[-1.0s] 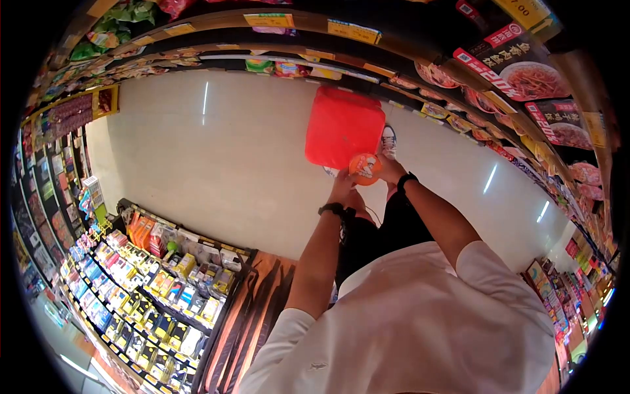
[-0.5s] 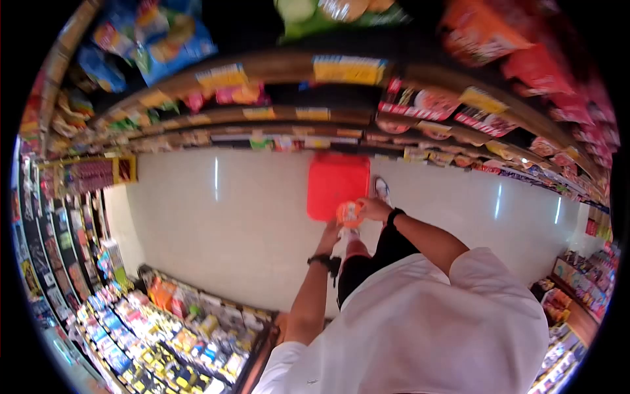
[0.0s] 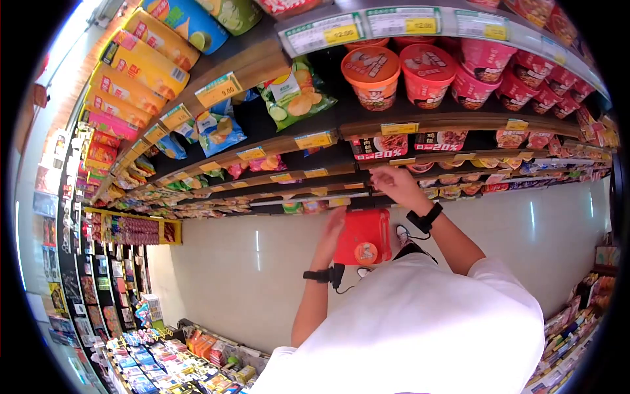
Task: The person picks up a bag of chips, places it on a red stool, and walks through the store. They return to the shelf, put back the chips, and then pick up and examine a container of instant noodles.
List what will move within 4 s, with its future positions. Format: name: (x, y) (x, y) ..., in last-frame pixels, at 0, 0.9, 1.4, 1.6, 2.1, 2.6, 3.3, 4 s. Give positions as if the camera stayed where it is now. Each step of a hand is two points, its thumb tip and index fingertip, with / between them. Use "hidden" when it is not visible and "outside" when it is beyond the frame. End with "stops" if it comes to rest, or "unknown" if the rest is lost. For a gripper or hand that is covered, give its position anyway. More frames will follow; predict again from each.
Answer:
orange instant noodle cup: (372, 76) (370, 74) (361, 80) (358, 85) (338, 110) (318, 143) (301, 171) (299, 190)
left hand: (342, 219)/(343, 206) (368, 98)/(345, 74) (361, 110)/(328, 83) (361, 122)/(327, 90) (349, 140)/(303, 114) (338, 170)/(278, 125) (313, 197)/(263, 159) (298, 219)/(264, 177)
right hand: (376, 180)/(372, 171) (388, 106)/(399, 71) (382, 110)/(399, 70) (376, 119)/(398, 73) (356, 144)/(375, 89) (340, 172)/(345, 110) (324, 192)/(320, 141) (321, 201)/(314, 164)

